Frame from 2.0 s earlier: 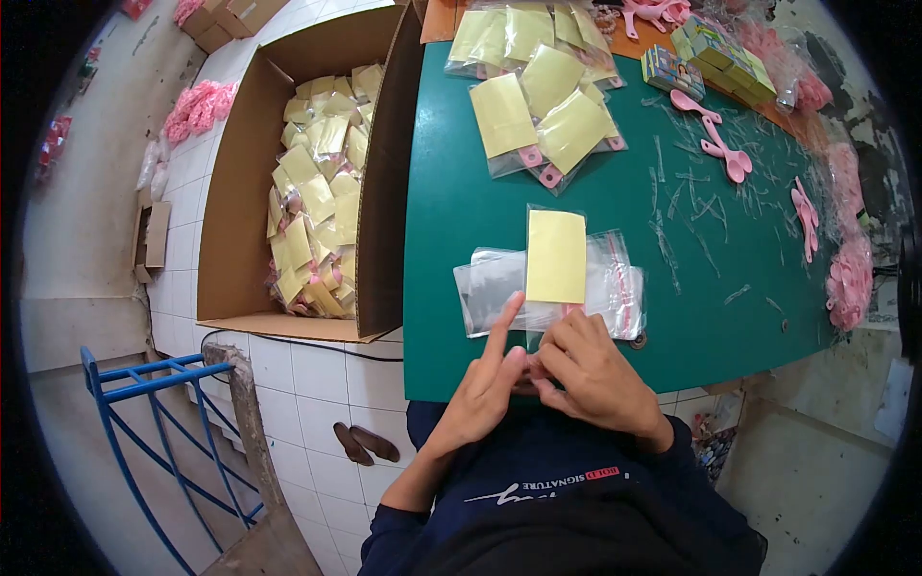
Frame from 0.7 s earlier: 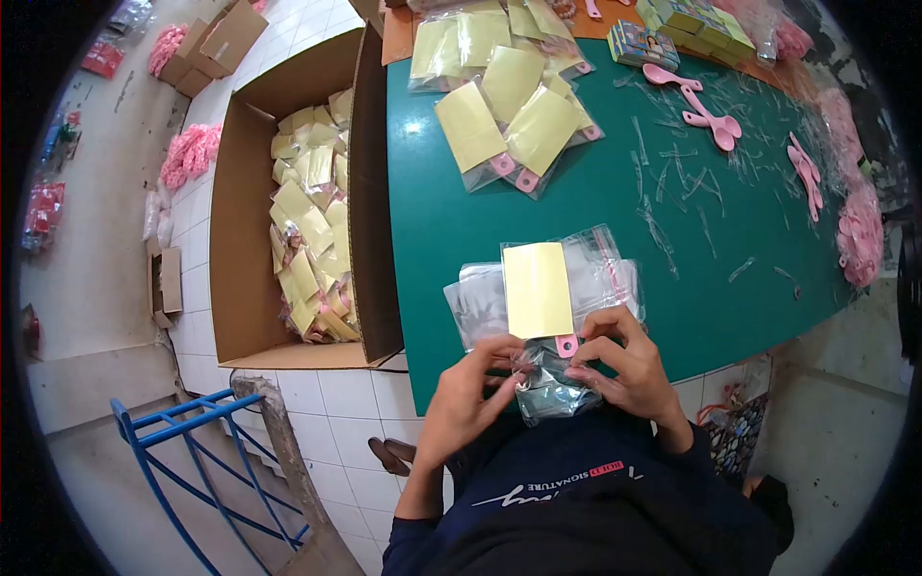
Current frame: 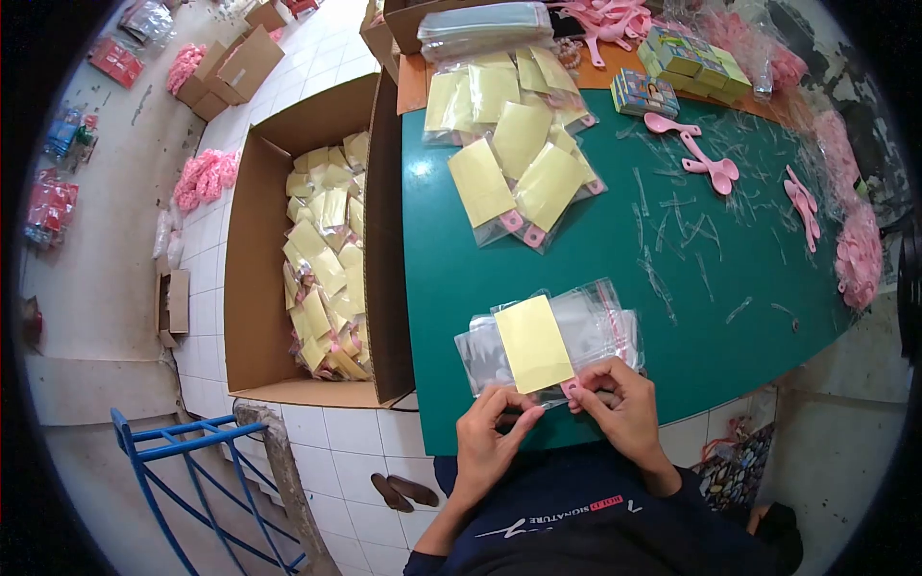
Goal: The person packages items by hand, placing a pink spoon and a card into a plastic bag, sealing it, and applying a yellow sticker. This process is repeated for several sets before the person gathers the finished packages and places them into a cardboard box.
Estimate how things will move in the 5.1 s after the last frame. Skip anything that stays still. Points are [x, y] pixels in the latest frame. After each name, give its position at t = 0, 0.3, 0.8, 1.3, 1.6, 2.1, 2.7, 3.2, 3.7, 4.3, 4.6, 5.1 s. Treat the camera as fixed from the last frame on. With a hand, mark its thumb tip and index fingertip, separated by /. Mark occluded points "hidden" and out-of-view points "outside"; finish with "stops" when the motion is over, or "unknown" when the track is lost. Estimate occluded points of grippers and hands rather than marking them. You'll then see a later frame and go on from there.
clear packet with yellow-backed card and pink spoon: [534, 348] [533, 344] [526, 350] [523, 354] [522, 357] [473, 128] stops
pink plastic spoon: [710, 167] [710, 167] [710, 167] [710, 167] [710, 167] [710, 167] [735, 142] [651, 305] [652, 292] [617, 297] [588, 307] [532, 328]
clear plastic bag: hidden hidden hidden hidden hidden hidden hidden [555, 340] [548, 350] [549, 341] [569, 332] [535, 328]
left hand: [537, 410]/[527, 409] [532, 403]/[510, 385] [524, 403]/[508, 386] [523, 406]/[505, 368] [524, 410]/[512, 365] [491, 248]/[478, 204] [570, 327]/[570, 292] [570, 317]/[572, 299] [555, 324]/[549, 299] [564, 312]/[564, 275] [559, 301]/[569, 300] [452, 323]/[514, 309]
right hand: [574, 392]/[579, 381] [568, 386]/[577, 377] [563, 386]/[564, 357] [561, 391]/[560, 345] [559, 394]/[559, 344] [692, 193]/[686, 178] [748, 139]/[752, 132] [696, 280]/[699, 276] [705, 272]/[705, 273] [659, 268]/[663, 264] [620, 293]/[621, 274] [665, 81]/[677, 91]

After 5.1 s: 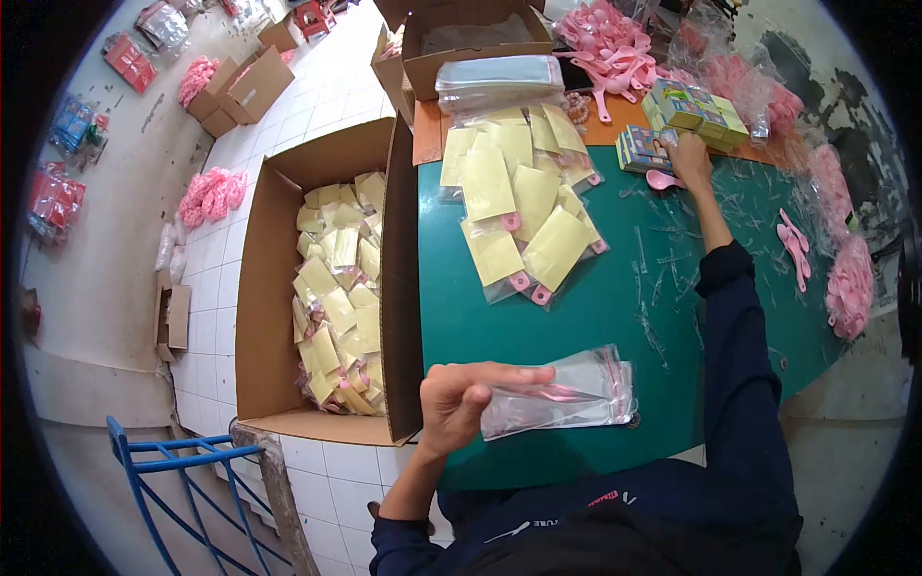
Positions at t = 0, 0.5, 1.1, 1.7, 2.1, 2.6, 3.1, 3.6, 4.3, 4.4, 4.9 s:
pink plastic spoon: [545, 392] [548, 385] [573, 426] [583, 440] [580, 446] [565, 441] [571, 435] [558, 426] [559, 431] [563, 429] [564, 414]
picture card with yellow back: hidden [618, 321] [608, 403] [598, 424] [595, 423] [562, 416] [570, 411] [553, 404] [525, 388] [532, 389] [539, 381]
clear plastic bag: [547, 392] [551, 381] [574, 418] [585, 431] [591, 434] [569, 424] [575, 420] [567, 413] [536, 404] [540, 414] [548, 404]
left hand: [481, 389]/[529, 373] [522, 347]/[547, 340] [572, 404]/[587, 377] [577, 423]/[586, 367] [586, 435]/[573, 360] [536, 435]/[501, 368] [542, 430]/[529, 386] [533, 421]/[529, 408] [526, 423]/[518, 379] [530, 421]/[516, 376] [535, 430]/[500, 384]
right hand: [667, 137]/[678, 144] [651, 304]/[646, 289] [624, 412]/[628, 390] [618, 426]/[613, 406] [587, 439]/[580, 416] [592, 424]/[605, 418] [600, 417]/[611, 412] [616, 428]/[602, 410] [585, 449]/[576, 409] [577, 445]/[570, 408] [579, 435]/[580, 397]

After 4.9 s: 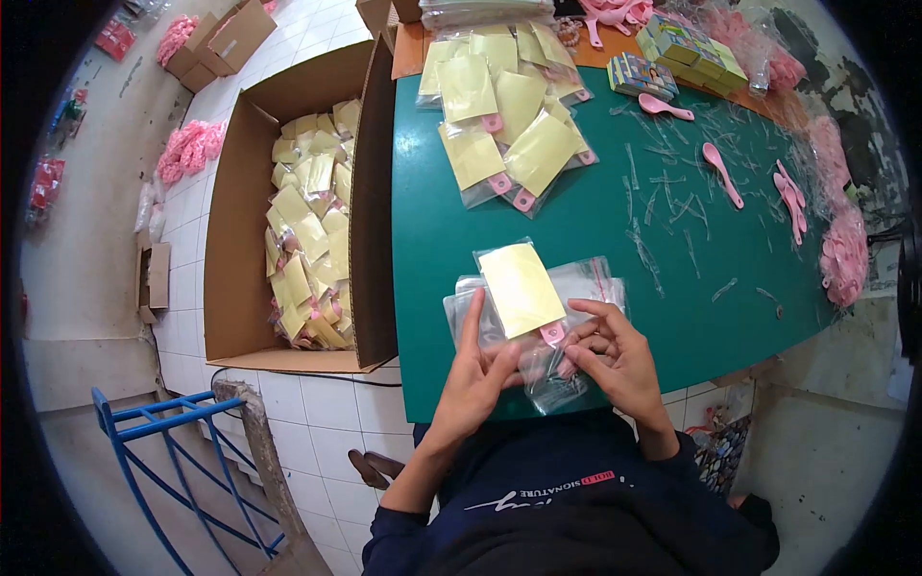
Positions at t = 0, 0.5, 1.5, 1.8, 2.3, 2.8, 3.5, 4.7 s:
pink plastic spoon: [550, 330] [533, 355] [536, 340] [535, 342] [533, 344] [536, 346] [548, 371] [562, 319]
picture card with yellow back: [521, 289] [516, 304] [511, 294] [511, 297] [513, 295] [512, 298] [519, 324] [524, 264]
clear plastic bag: [532, 317] [516, 324] [516, 321] [514, 315] [514, 322] [516, 317] [522, 323] [530, 265]
left hand: [517, 346]/[478, 295] [495, 406]/[469, 353] [502, 375]/[516, 344] [499, 381]/[507, 343] [502, 376]/[510, 345] [507, 380]/[525, 366] [520, 391]/[513, 382] [523, 320]/[501, 255]
right hand: [568, 355]/[568, 310] [540, 412]/[537, 393] [623, 340]/[625, 321] [534, 411]/[526, 396] [576, 402]/[576, 391] [579, 378]/[575, 345] [569, 374]/[570, 365] [605, 314]/[599, 264]

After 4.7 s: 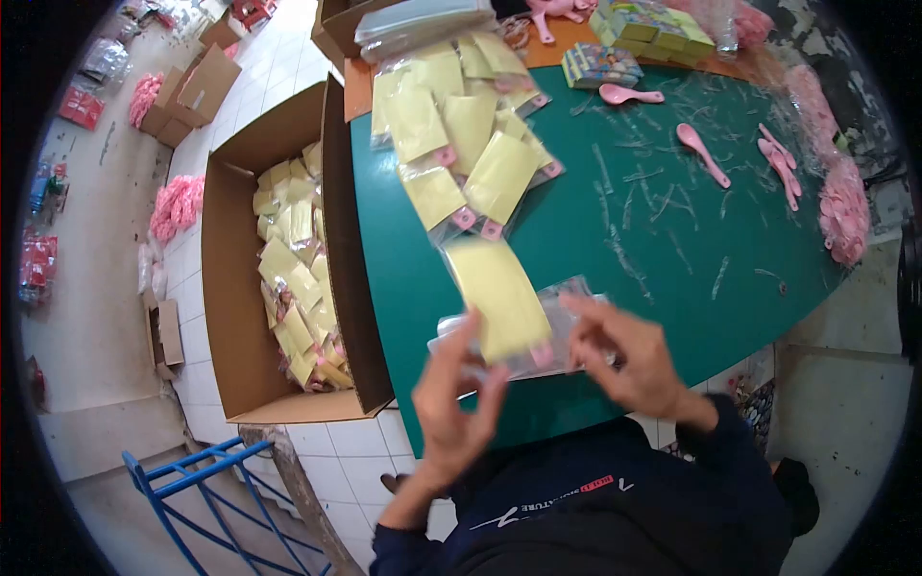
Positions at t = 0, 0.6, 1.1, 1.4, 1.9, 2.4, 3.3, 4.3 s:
pink plastic spoon: [540, 353] [486, 238] stops
pink plastic spoon: [703, 153] [708, 146] [712, 186] [624, 296] [609, 313] [538, 319] [448, 339] [536, 413]
picture card with yellow back: [498, 298] [453, 198] stops
picture card with yellow back: hidden hidden hidden hidden hidden hidden [581, 58] [562, 386]
clear plastic bag: [500, 304] [455, 204] stops
clear plastic bag: hidden hidden hidden [538, 333] [529, 359] [530, 337] [461, 311] [559, 398]
left hand: [499, 362]/[465, 304] [490, 289]/[478, 251] [556, 310]/[557, 284] [541, 322]/[532, 301] [537, 335]/[527, 306] [512, 317]/[535, 310] [432, 293]/[467, 283] [533, 396]/[515, 309]
right hand: [581, 345]/[567, 297] [723, 155]/[726, 151] [753, 191]/[750, 173] [651, 271]/[660, 255] [658, 279]/[671, 257] [569, 332]/[570, 290] [607, 61]/[605, 50] [576, 390]/[584, 374]

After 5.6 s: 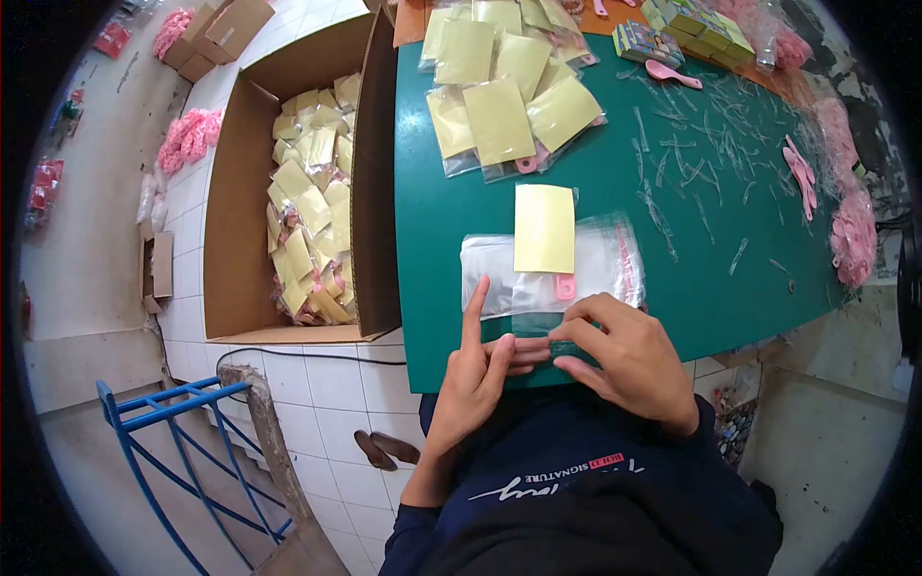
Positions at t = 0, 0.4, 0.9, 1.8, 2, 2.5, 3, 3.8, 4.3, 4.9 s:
pink plastic spoon: [565, 285] [567, 282] [559, 304] [559, 317] [566, 327] [571, 339] [565, 337] [537, 110] stops
picture card with yellow back: [545, 229] [543, 230] [539, 247] [538, 258] [542, 269] [541, 281] [535, 282] [498, 74] stops
clear plastic bag: [545, 259] [544, 257] [540, 278] [542, 290] [547, 293] [543, 291] [537, 288] [502, 79] stops
left hand: [509, 335]/[484, 281] [508, 336]/[493, 286] [517, 328]/[513, 286] [513, 347]/[535, 338] [503, 354]/[523, 344] [539, 358]/[531, 348] [529, 349]/[521, 336] [519, 200]/[509, 142] [576, 240]/[583, 209] [566, 236]/[558, 225]
right hand: [566, 362]/[566, 333] [536, 356]/[539, 336] [575, 400]/[572, 386] [598, 338]/[588, 310] [580, 347]/[584, 332] [581, 341]/[588, 331] [578, 326]/[585, 320] [662, 72]/[656, 61] [698, 99]/[693, 85] [697, 87]/[695, 77]

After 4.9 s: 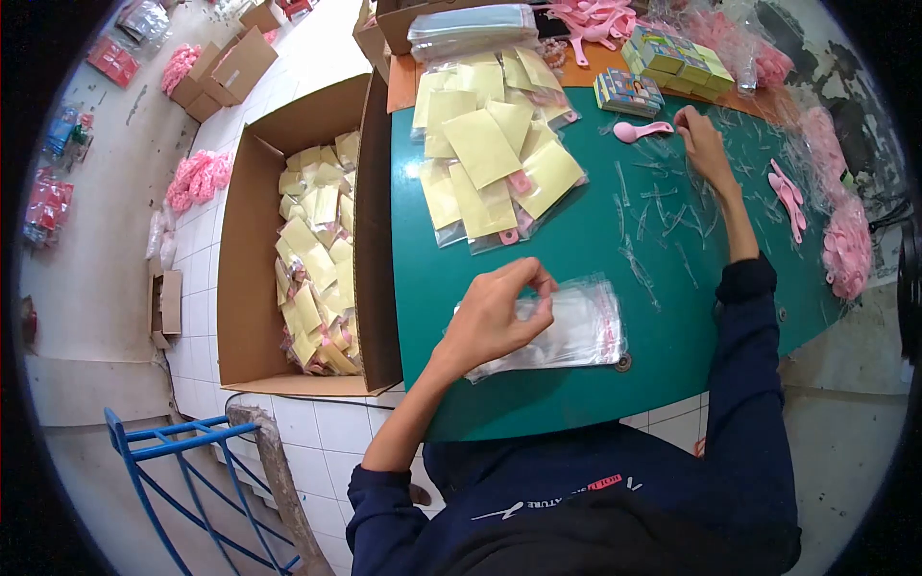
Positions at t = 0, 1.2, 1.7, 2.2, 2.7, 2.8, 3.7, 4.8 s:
pink plastic spoon: [643, 131] [613, 284] [586, 331] [527, 374] [487, 358] [485, 351] [498, 334] [547, 361]
picture card with yellow back: hidden hidden hidden hidden hidden [640, 85] [596, 284] [557, 344]
clear plastic bag: [533, 320] [524, 348] [542, 365] [540, 373] [513, 333] [511, 326] [515, 316] [562, 352]
left hand: [545, 303]/[538, 294] [526, 345]/[531, 314] [537, 357]/[541, 320] [523, 337]/[544, 338] [483, 309]/[510, 311] [484, 304]/[510, 305] [514, 292]/[529, 302] [513, 377]/[512, 298]
right hand: [677, 130]/[675, 120] [645, 274]/[651, 255] [616, 315]/[630, 277] [571, 402]/[560, 338] [647, 84]/[659, 90] [651, 85]/[661, 88] [639, 273]/[629, 256] [598, 338]/[599, 326]

